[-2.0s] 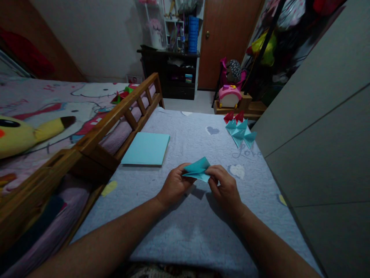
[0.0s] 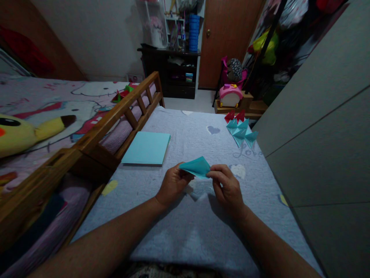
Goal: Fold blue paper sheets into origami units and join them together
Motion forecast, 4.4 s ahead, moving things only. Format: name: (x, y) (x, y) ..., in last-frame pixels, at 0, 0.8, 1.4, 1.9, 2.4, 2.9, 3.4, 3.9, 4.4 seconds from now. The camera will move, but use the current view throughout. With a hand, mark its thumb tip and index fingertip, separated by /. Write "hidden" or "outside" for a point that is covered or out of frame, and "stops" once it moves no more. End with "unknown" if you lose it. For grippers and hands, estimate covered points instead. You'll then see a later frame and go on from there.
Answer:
partly folded blue origami paper: (197, 167) (199, 170) (198, 166) (197, 169) (197, 174) (197, 167) (196, 171) (197, 172) (196, 178)
right hand: (216, 178)/(205, 177) (215, 175)/(216, 170) (212, 174)/(208, 172) (210, 175)/(207, 174) (208, 177)/(205, 175) (211, 177)/(205, 172) (208, 178)/(203, 174) stops

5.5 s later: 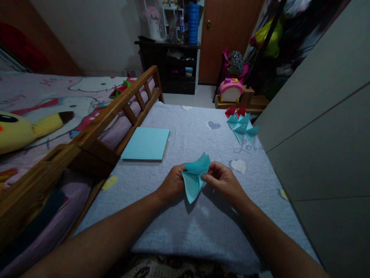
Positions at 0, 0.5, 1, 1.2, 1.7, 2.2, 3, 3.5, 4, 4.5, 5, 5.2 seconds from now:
partly folded blue origami paper: (195, 175) (199, 170) (196, 167) (197, 165) (200, 160) stops
left hand: (204, 180)/(205, 175) (200, 181)/(200, 160) (190, 171)/(195, 156) (191, 170)/(191, 151) (193, 172)/(195, 158) (198, 171)/(201, 154) (196, 172)/(203, 163) (196, 172)/(202, 164) (196, 171)/(202, 164) (195, 172)/(202, 163) (197, 173)/(200, 168) (196, 173)/(198, 171)
right hand: (200, 176)/(205, 175) (203, 174)/(205, 170) (207, 175)/(208, 169) (207, 173)/(207, 168) (212, 170)/(206, 161) (201, 175)/(195, 165) (204, 170)/(200, 168) (202, 175)/(199, 170) (200, 167)/(196, 168) (200, 165)/(197, 166) (203, 166)/(200, 162) (202, 167)/(200, 165)

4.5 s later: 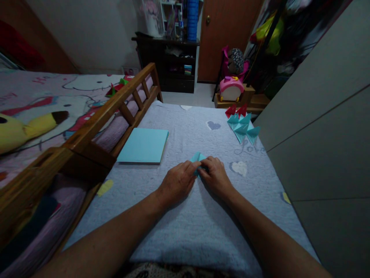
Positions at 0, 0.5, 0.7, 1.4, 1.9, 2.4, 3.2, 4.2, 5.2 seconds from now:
left hand: (195, 175)/(202, 166) (196, 176)/(200, 171) (196, 176)/(198, 174) (194, 176)/(196, 175) (194, 178)/(202, 169) (194, 178)/(200, 171) (194, 178)/(200, 169) stops
right hand: (200, 168)/(197, 168) (203, 168)/(200, 165) (202, 170)/(200, 167) (207, 166)/(206, 166) (208, 165)/(207, 166) stops

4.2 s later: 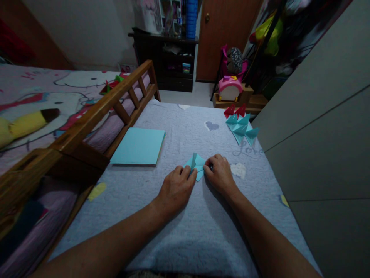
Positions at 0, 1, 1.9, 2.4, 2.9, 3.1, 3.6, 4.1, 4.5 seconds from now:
right hand: (206, 165)/(205, 167) (208, 165)/(206, 167) (206, 165)/(208, 166) (207, 165)/(208, 165) (209, 164)/(208, 165) (210, 164)/(209, 165) (216, 165)/(210, 164) (200, 166)/(205, 159) (199, 168)/(205, 160)

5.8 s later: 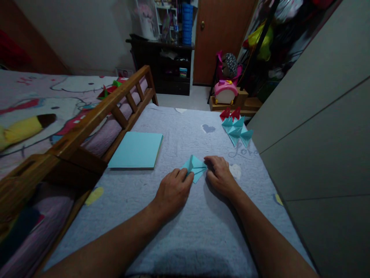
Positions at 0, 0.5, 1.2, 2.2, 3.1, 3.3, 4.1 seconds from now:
partly folded blue origami paper: (195, 167) (194, 166) (191, 173) (191, 173) (190, 172) (190, 172) (189, 169)
left hand: (189, 182)/(193, 177) (188, 179)/(192, 167) (183, 170)/(187, 163) (200, 191)/(193, 170) (185, 173)/(190, 170) (184, 171)/(190, 165) (186, 179)/(196, 168)
right hand: (209, 170)/(204, 160) (207, 172)/(197, 163) (200, 177)/(195, 179) (194, 181)/(188, 173) (198, 171)/(193, 168) (198, 171)/(193, 169) (195, 172)/(192, 173)

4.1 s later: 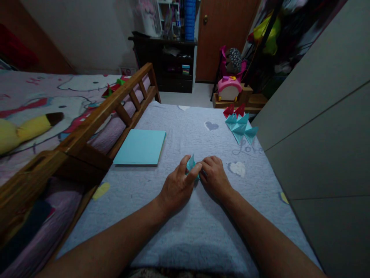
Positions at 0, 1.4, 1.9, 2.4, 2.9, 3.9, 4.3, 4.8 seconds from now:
left hand: (189, 176)/(200, 166) (191, 175)/(198, 164) (190, 175)/(196, 166) (189, 172)/(194, 161) (188, 171)/(194, 160) (186, 170)/(194, 160) (188, 172)/(197, 164) (187, 172)/(197, 164)
right hand: (198, 170)/(196, 170) (203, 168)/(202, 171) (207, 172)/(204, 170) (204, 172)/(203, 170) (202, 170)/(202, 171) (202, 173)/(199, 173) (202, 173)/(199, 173) (208, 175)/(201, 172)

